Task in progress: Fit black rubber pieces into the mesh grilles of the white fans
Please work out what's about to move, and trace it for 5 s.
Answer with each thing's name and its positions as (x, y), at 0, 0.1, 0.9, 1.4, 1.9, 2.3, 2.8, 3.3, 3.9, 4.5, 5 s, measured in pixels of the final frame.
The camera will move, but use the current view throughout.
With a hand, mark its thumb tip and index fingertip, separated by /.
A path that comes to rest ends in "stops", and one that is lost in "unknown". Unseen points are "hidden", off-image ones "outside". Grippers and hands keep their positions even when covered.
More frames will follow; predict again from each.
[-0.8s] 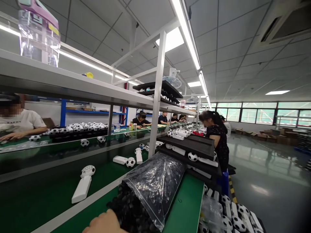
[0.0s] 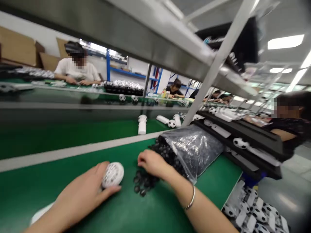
white handheld fan with mesh grille: (108, 178) (109, 177) (113, 175) (111, 176) (113, 177) (112, 175) (106, 173) (112, 174) (111, 173) (113, 170) (113, 169)
black rubber piece: hidden hidden (117, 179) (108, 183) (110, 185) (111, 185) (107, 179) (109, 180) (108, 180) (108, 179) (106, 178)
black rubber piece: hidden hidden hidden hidden hidden hidden hidden (131, 173) (124, 175) (121, 177) (119, 177)
left hand: (116, 185)/(110, 173) (117, 186)/(111, 169) (121, 185)/(117, 171) (121, 186)/(120, 164) (120, 188)/(119, 159) (119, 186)/(121, 162) (99, 177)/(114, 160) (108, 187)/(120, 160) (122, 192)/(121, 160) (123, 181)/(120, 161) (122, 181)/(120, 162)
right hand: (139, 165)/(139, 165) (139, 162)/(139, 163) (122, 180)/(119, 183) (118, 183)/(118, 172) (119, 185)/(115, 167) (119, 184)/(115, 167) (139, 176)/(139, 173) (135, 171)/(131, 174) (126, 178)/(125, 179) (122, 180)/(123, 161) (120, 179)/(121, 160)

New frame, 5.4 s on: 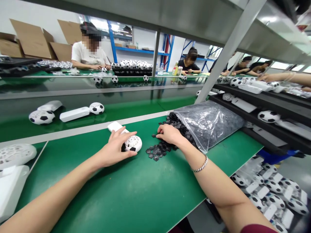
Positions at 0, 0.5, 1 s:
black rubber piece: (133, 150) (126, 151) (125, 151)
black rubber piece: (155, 136) (150, 136) (140, 144)
left hand: (137, 153)/(137, 134) (136, 153)/(139, 137) (135, 153)/(140, 140)
right hand: (157, 136)/(159, 133) (150, 136)/(150, 136) (142, 146)/(140, 146)

